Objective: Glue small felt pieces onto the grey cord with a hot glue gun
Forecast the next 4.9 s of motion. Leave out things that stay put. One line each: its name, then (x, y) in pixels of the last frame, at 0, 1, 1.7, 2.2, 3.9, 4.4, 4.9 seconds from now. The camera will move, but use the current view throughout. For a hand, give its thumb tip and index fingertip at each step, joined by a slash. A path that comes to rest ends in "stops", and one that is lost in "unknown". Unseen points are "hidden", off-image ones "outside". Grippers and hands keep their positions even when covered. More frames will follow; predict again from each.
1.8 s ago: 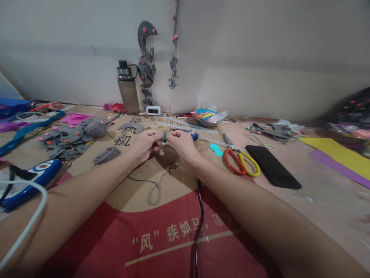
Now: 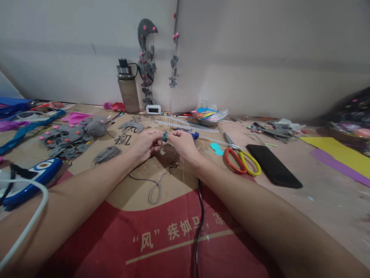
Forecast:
left hand: (166, 136)/(164, 136) (165, 134)/(164, 136) (164, 135)/(161, 138) (165, 136)/(165, 136) (152, 132)/(145, 134) unknown

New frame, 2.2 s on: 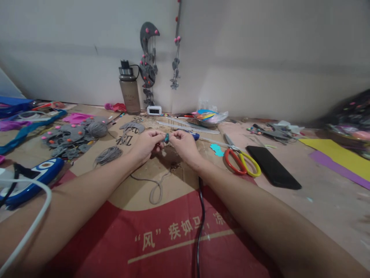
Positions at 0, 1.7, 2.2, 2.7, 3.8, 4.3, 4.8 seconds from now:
left hand: (167, 136)/(166, 137) (154, 132)/(146, 134) unknown

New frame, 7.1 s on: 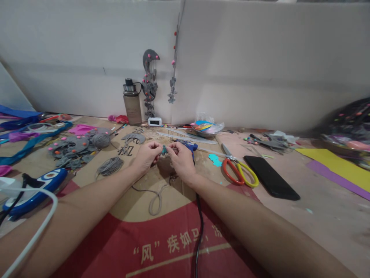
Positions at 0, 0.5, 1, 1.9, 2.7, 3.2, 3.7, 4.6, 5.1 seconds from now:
small teal and grey felt star: (164, 150) (164, 149) (164, 150) (153, 139) stops
blue hot glue gun: (190, 147) (190, 147) (190, 147) (190, 147) (181, 132) (174, 136) (169, 139) stops
left hand: (164, 148)/(161, 149) (163, 146)/(161, 148) (164, 149)/(162, 150) (151, 138)/(150, 139) stops
right hand: (167, 146)/(168, 149) (168, 148)/(168, 146) (168, 147)/(168, 150) (184, 136)/(186, 138) (181, 145)/(181, 138) (174, 146)/(172, 142) (170, 148)/(168, 142) stops

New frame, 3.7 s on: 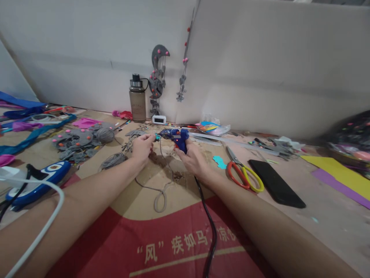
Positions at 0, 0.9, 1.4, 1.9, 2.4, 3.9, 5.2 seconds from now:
small teal and grey felt star: (158, 137) (159, 138) (158, 137) (159, 138) (158, 138) (179, 142) (171, 136)
blue hot glue gun: (179, 137) (179, 138) (179, 138) (179, 139) (180, 138) hidden (201, 148)
left hand: (157, 135)/(155, 139) (157, 136)/(156, 140) (157, 136)/(156, 139) (157, 136)/(156, 139) (157, 136)/(155, 139) (174, 143)/(174, 144) (172, 138)/(165, 139)
right hand: (176, 147)/(174, 141) (176, 148)/(175, 142) (177, 148)/(175, 141) (177, 148)/(175, 140) (177, 148)/(176, 144) (180, 142)/(179, 144) (165, 151)/(176, 142)

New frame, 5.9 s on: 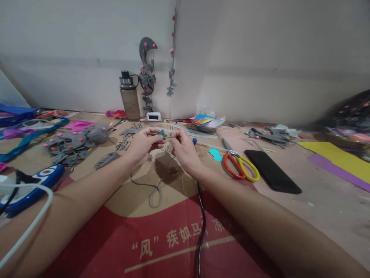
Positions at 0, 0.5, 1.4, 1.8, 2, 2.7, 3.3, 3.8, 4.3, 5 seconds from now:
small teal and grey felt star: (162, 134) (163, 136) (169, 140) (170, 140) (170, 141) (171, 142) (167, 144) (164, 141) (167, 142) (168, 143)
left hand: (165, 137)/(160, 132) (166, 138)/(162, 134) (172, 143)/(172, 138) (174, 143)/(173, 143) (174, 144)/(174, 144) (175, 145)/(175, 144) (169, 144)/(166, 145) (170, 141)/(166, 143) (170, 141)/(168, 142) (170, 143)/(170, 143)

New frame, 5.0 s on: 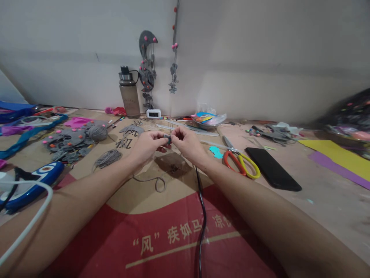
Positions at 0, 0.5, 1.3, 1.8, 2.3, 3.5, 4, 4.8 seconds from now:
small teal and grey felt star: (169, 140) (167, 142) (164, 140) (164, 141) (165, 140) (163, 138) (149, 132) (159, 129)
left hand: (170, 140)/(171, 140) (169, 140)/(169, 141) (165, 136)/(164, 138) (167, 136)/(164, 138) (168, 135)/(165, 137) (163, 135)/(161, 137) (150, 129)/(147, 131) (156, 128)/(156, 130)
right hand: (172, 137)/(172, 139) (170, 138)/(171, 141) (168, 137)/(169, 142) (168, 137)/(169, 144) (169, 136)/(170, 139) (169, 137)/(167, 139) (164, 145)/(161, 150) (159, 132)/(166, 125)

